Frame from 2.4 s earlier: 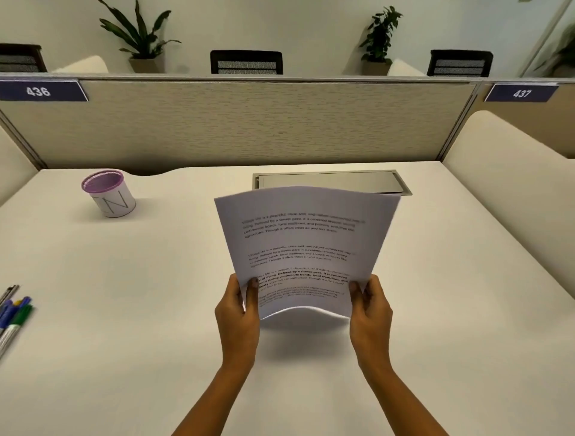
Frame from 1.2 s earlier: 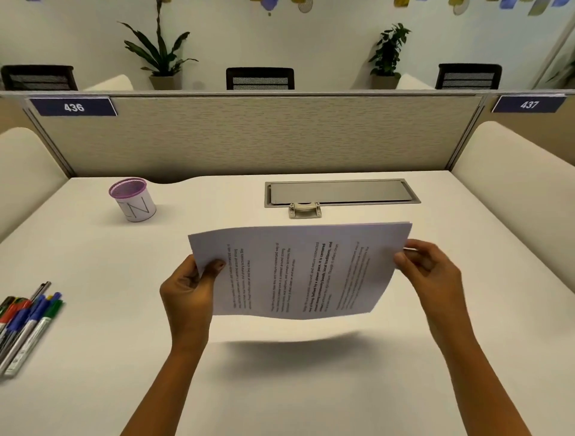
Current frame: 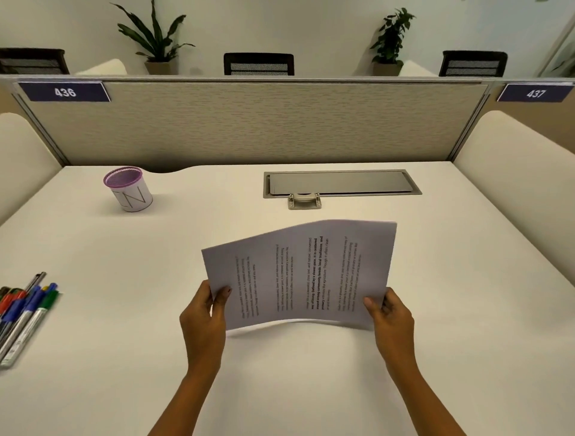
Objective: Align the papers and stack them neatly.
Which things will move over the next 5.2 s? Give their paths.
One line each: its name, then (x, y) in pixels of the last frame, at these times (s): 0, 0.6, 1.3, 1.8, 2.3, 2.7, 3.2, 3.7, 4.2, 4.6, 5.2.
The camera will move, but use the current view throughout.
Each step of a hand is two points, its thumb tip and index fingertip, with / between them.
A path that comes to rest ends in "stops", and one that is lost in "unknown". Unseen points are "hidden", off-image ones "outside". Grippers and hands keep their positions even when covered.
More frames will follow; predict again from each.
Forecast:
stack of printed papers: (301, 274) (303, 266) (317, 261) (313, 257) (308, 259) (308, 263) (307, 269) (307, 257) (309, 271) (303, 269) (306, 280)
left hand: (224, 289)/(225, 281) (219, 282)/(182, 261) (244, 246)/(249, 235) (254, 248)/(251, 241) (251, 246)/(249, 248) (252, 263)/(252, 262) (255, 278)/(253, 274) (240, 255)/(194, 214) (231, 273)/(230, 264) (224, 277)/(219, 271) (232, 305)/(220, 288)
right hand: (366, 298)/(368, 290) (382, 278)/(379, 277) (375, 225)/(396, 198) (361, 255)/(371, 240) (354, 260)/(360, 246) (353, 273)/(358, 256) (351, 283)/(354, 269) (367, 255)/(362, 245) (388, 255)/(390, 243) (384, 279)/(386, 262) (377, 299)/(384, 282)

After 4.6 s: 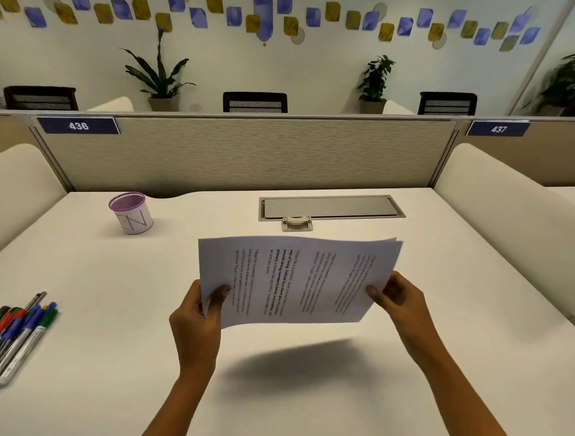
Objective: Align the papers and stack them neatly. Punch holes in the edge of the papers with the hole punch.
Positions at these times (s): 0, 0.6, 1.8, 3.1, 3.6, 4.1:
stack of printed papers: (295, 281) (298, 292) (298, 262) (358, 268) (356, 269) (352, 274)
gray metal hole punch: (297, 224) (297, 224) (297, 224) (297, 224) (299, 223) (280, 263)
left hand: (223, 288)/(218, 283) (229, 315)/(219, 301) (237, 298)/(241, 293) (299, 226)/(300, 230) (301, 222)/(296, 226) (273, 259)/(274, 264)
right hand: (368, 290)/(370, 275) (364, 310)/(369, 293) (332, 304)/(349, 299) (393, 272)/(390, 273) (392, 274)/(390, 274) (384, 284)/(381, 281)

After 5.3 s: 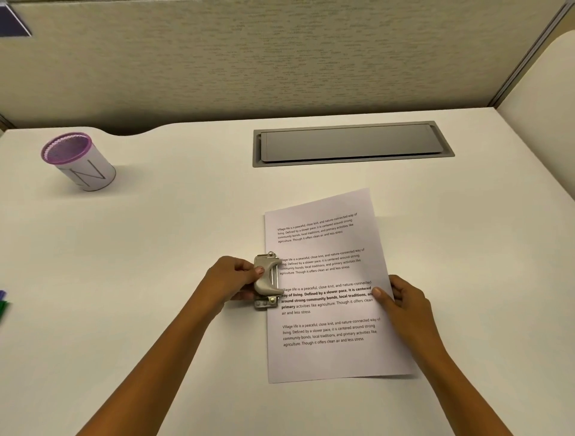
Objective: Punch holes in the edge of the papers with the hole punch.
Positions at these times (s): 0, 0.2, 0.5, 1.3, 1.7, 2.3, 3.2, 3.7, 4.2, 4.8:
stack of printed papers: (328, 283) (328, 284) (327, 286) (328, 286) (327, 285) (326, 285) (327, 285) (361, 272) (400, 252) (422, 283)
gray metal hole punch: (267, 280) (265, 281) (265, 283) (265, 282) (265, 283) (265, 283) (266, 283) (266, 285) (266, 292) (266, 292)
left hand: (262, 269)/(259, 277) (265, 267)/(255, 274) (266, 272)/(253, 268) (256, 281)/(246, 281) (259, 275)/(242, 278) (256, 278)/(238, 277) (258, 275)/(240, 282) (258, 251)/(250, 252) (321, 253)/(322, 251) (334, 302)/(334, 285)
right hand: (375, 289)/(372, 283) (374, 289)/(371, 282) (373, 290)/(371, 282) (373, 289)/(371, 284) (373, 289)/(370, 285) (373, 289)/(370, 285) (374, 289)/(370, 285) (413, 284)/(409, 279) (458, 283)/(456, 282) (469, 304)/(482, 298)

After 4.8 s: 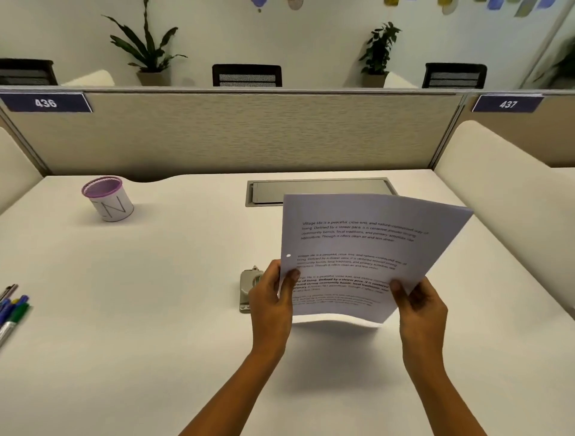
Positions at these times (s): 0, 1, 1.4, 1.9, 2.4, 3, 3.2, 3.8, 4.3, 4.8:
stack of printed papers: (355, 263) (354, 273) (350, 268) (334, 300) (341, 297) (352, 298) (355, 291) (351, 293) (340, 276) (325, 277)
left hand: (295, 271)/(297, 264) (296, 296)/(298, 287) (260, 263)/(229, 225) (249, 278)/(259, 275) (256, 283)/(263, 287) (271, 314)/(266, 296) (271, 311)/(269, 294) (269, 312)/(267, 297) (249, 266)/(262, 265) (253, 244)/(264, 239)
right hand: (392, 283)/(396, 274) (394, 291)/(393, 288) (428, 270)/(415, 267) (400, 278)/(395, 274) (414, 300)/(418, 283) (418, 314)/(426, 298) (422, 315)/(430, 300) (416, 329)/(419, 317) (411, 308)/(436, 284) (391, 267)/(391, 257)

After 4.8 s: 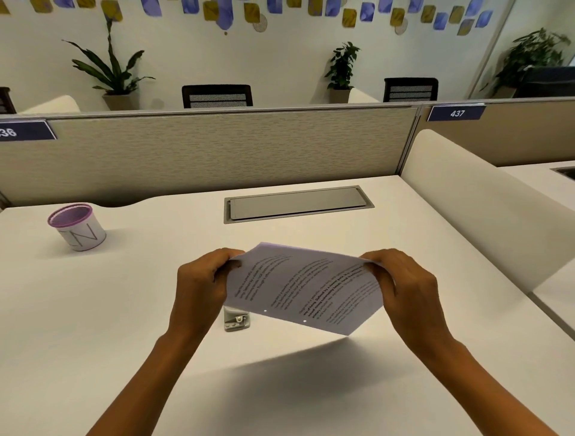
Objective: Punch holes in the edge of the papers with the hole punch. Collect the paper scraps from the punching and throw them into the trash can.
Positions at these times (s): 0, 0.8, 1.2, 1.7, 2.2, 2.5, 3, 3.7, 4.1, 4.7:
stack of printed papers: (304, 286) (346, 267) (379, 243) (388, 241) (387, 249) (387, 250) (391, 248) stops
left hand: (233, 260)/(242, 254) (292, 297)/(293, 294) (335, 260)/(332, 260) (357, 250)/(354, 251) (359, 250)/(353, 253) (357, 247)/(352, 252) (354, 246)/(351, 252) (258, 266)/(262, 263) (230, 289)/(221, 289) (223, 302)/(227, 306)
right hand: (364, 270)/(364, 261) (403, 264)/(401, 265) (429, 249)/(425, 246) (426, 239)/(426, 235) (420, 241)/(419, 230) (380, 246)/(384, 229) (383, 244)/(386, 229) (323, 279)/(330, 257) (302, 300)/(314, 275) (301, 301)/(312, 276)

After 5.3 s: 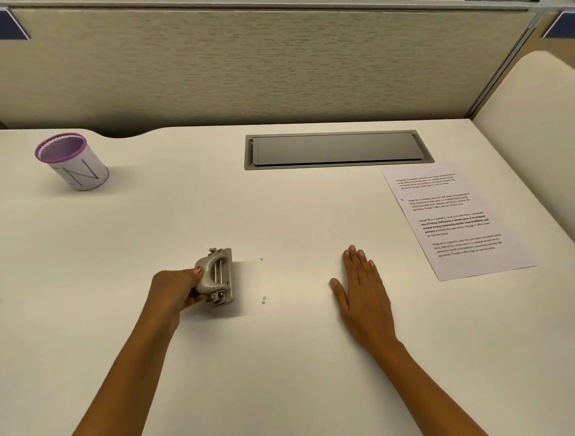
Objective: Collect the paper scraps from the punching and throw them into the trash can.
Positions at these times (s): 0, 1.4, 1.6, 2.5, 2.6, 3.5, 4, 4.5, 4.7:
left hand: (199, 271)/(202, 274) (165, 306)/(146, 281) stops
right hand: (336, 279)/(351, 250) (276, 304)/(267, 300) (276, 302)/(265, 299) (282, 298)/(266, 297) (284, 298)/(268, 296) (268, 290)/(264, 292) (262, 282)/(263, 286) (270, 272)/(277, 267) (274, 250)/(270, 255)

